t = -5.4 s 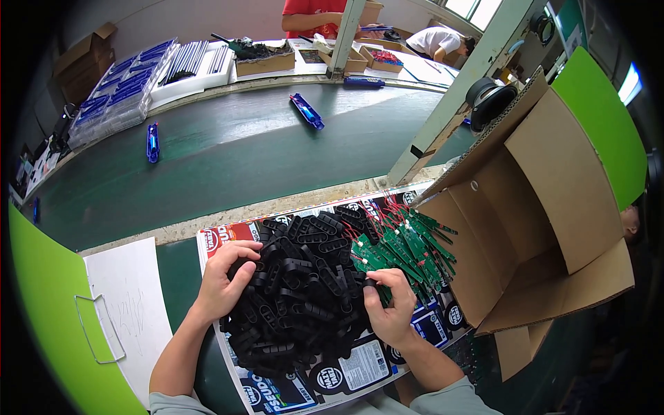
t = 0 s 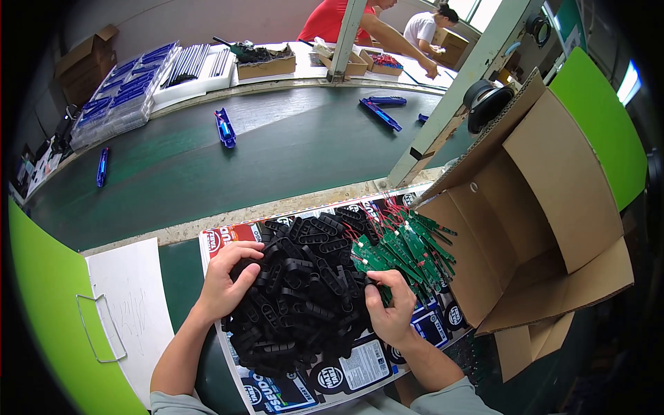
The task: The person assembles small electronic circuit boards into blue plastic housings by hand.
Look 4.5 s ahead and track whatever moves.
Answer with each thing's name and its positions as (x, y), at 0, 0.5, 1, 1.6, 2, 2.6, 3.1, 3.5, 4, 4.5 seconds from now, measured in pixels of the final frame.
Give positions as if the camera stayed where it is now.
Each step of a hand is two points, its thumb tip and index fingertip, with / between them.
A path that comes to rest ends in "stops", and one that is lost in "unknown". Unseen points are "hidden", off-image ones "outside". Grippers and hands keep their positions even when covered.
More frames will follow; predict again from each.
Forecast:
black rubber button pad: (371, 282) (370, 281) (370, 281) (372, 282) (372, 280) (372, 276) (367, 280) (361, 286) (392, 274) hidden
right hand: (370, 286)/(371, 274) (370, 286)/(370, 273) (369, 286)/(370, 274) (371, 285)/(372, 274) (372, 284)/(372, 272) (371, 279)/(372, 268) (365, 284)/(366, 273) (361, 286)/(360, 278) (401, 263)/(390, 256) (347, 128)/(354, 120)

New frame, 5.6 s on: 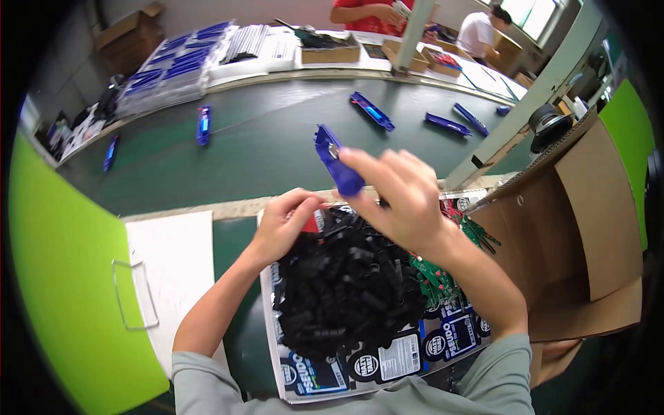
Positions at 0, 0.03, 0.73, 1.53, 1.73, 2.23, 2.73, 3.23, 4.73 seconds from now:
blue plastic housing: (338, 161) (336, 172) (333, 232) (346, 234) (344, 235) (351, 241) (351, 239) (359, 249) (350, 259)
black rubber button pad: hidden hidden (408, 248) (349, 240) (347, 240) (354, 247) (351, 245) hidden (353, 236)
left hand: (310, 201)/(323, 204) (315, 199)/(329, 201) (336, 235)/(340, 207) (346, 254)/(351, 225) (346, 253)/(349, 231) (348, 258)/(352, 235) (345, 255)/(351, 231) (336, 253)/(346, 235) (331, 243)/(349, 221)
right hand: (349, 183)/(349, 145) (352, 210)/(347, 172) (405, 254)/(395, 235) (355, 237)/(362, 223) (355, 236)/(366, 233) (364, 243)/(371, 238) (363, 241)/(369, 242) (364, 239)/(392, 204) (411, 256)/(421, 222)

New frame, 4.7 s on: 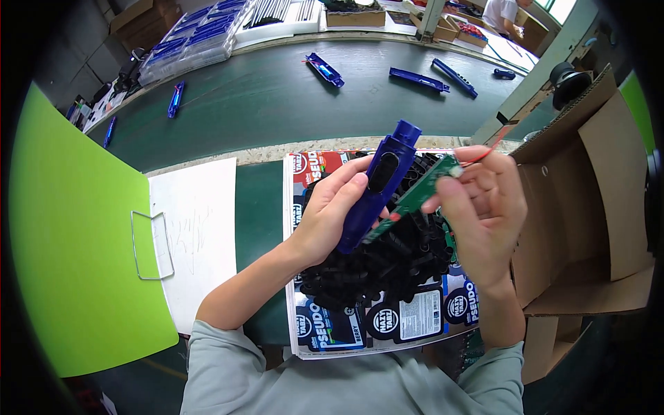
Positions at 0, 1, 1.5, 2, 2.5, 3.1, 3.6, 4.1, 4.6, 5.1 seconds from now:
blue plastic housing: (380, 187) (379, 191) (392, 187) (282, 104) (251, 107) (217, 118) stops
blue plastic housing: (419, 80) (419, 80) (419, 80) (419, 80) (419, 80) (431, 54) (495, 130) (499, 200) (502, 193) (483, 186)
black rubber button pad: hidden hidden hidden hidden hidden (438, 206) (467, 189) (471, 199) (451, 182) (428, 178)
green circuit board with red wires: (415, 195) (375, 197) (396, 187) (272, 95) (243, 109) (242, 110) (239, 114) stops
left hand: (361, 174)/(379, 158) (366, 176)/(387, 158) (375, 203)/(384, 165) (271, 104)/(274, 87) (235, 116)/(232, 103) (361, 88)/(370, 73) (428, 170)/(426, 136) (457, 211)/(457, 191) (441, 193)/(445, 175) (419, 191)/(422, 172)
right hand: (442, 182)/(452, 147) (392, 190)/(400, 164) (391, 185)/(431, 132) (420, 208)/(427, 196) (430, 216)/(426, 197) (435, 210)/(438, 196) (473, 190)/(482, 182) (475, 198)/(491, 195) (495, 194)/(502, 183) (445, 208)/(449, 200)

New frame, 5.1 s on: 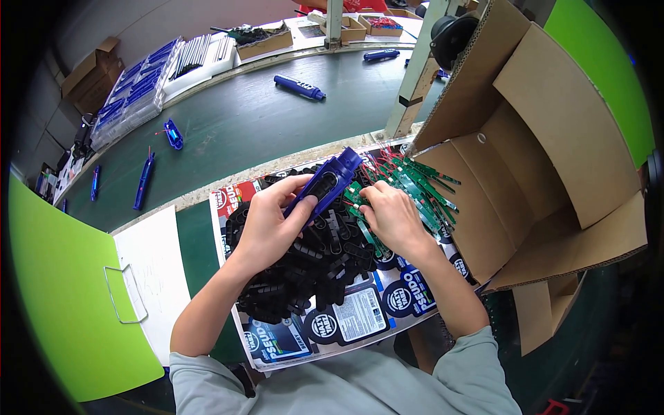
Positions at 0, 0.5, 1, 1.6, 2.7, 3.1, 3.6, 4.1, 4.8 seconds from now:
blue plastic housing: (324, 186) (310, 192) (325, 202) (324, 199) (346, 199) (248, 143) (198, 144) (180, 157) (180, 157)
blue plastic housing: (300, 87) (300, 87) (300, 87) (300, 87) (300, 87) (300, 87) (300, 87) (300, 87) (274, 123)
black rubber button pad: (323, 186) (320, 185) (339, 184) (337, 181) hidden hidden hidden hidden hidden
green circuit board with red wires: (359, 198) (393, 173) (339, 213) (328, 215) (343, 197) (247, 135) (199, 142) (181, 152) (181, 152)
left hand: (313, 201)/(317, 182) (314, 202)/(318, 179) (319, 197)/(335, 176) (317, 193)/(334, 171) (340, 215)/(342, 178) (246, 150)/(243, 127) (192, 153)/(193, 142) (233, 115)/(246, 96) (271, 121)/(283, 112)
right hand: (364, 207)/(367, 198) (397, 177)/(399, 157) (364, 197)/(375, 161) (354, 198)/(356, 173) (348, 188)/(359, 160) (349, 205)/(348, 193) (339, 241)/(336, 223) (346, 238)/(343, 221) (378, 182)/(379, 167)

